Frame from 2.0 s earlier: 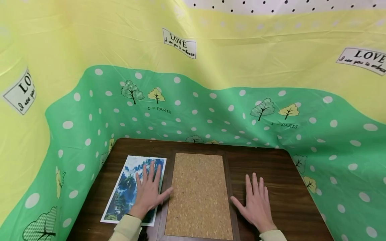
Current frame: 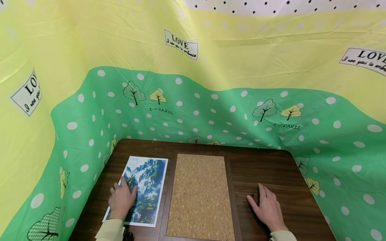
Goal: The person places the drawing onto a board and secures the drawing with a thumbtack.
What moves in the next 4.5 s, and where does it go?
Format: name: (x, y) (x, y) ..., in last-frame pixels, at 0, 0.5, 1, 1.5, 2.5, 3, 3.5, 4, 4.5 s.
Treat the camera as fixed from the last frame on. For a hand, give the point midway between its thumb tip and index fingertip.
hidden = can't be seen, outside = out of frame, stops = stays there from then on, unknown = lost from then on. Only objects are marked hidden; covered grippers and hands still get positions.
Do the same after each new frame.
blue mountain landscape drawing: (137, 190) (137, 190) (139, 190) (139, 189) (136, 187) (143, 187) (154, 189) (164, 190) (175, 190)
left hand: (133, 184) (127, 185) (124, 190) (122, 189) (117, 189) (125, 188) (137, 189) (147, 190) (157, 189)

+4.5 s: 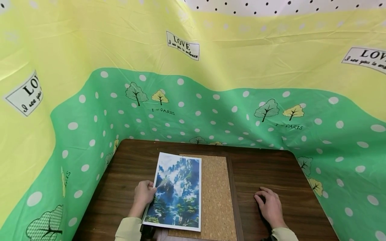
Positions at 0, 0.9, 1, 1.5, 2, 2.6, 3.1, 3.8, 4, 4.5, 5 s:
blue mountain landscape drawing: (177, 190) (193, 194) (194, 194) (199, 196) stops
left hand: (159, 189) (177, 190) (179, 191) (183, 192) (185, 192) stops
right hand: (262, 197) (255, 189) (254, 189) (249, 186) (243, 184) (235, 180) (223, 174) (216, 169) (214, 167) (213, 166) (210, 165)

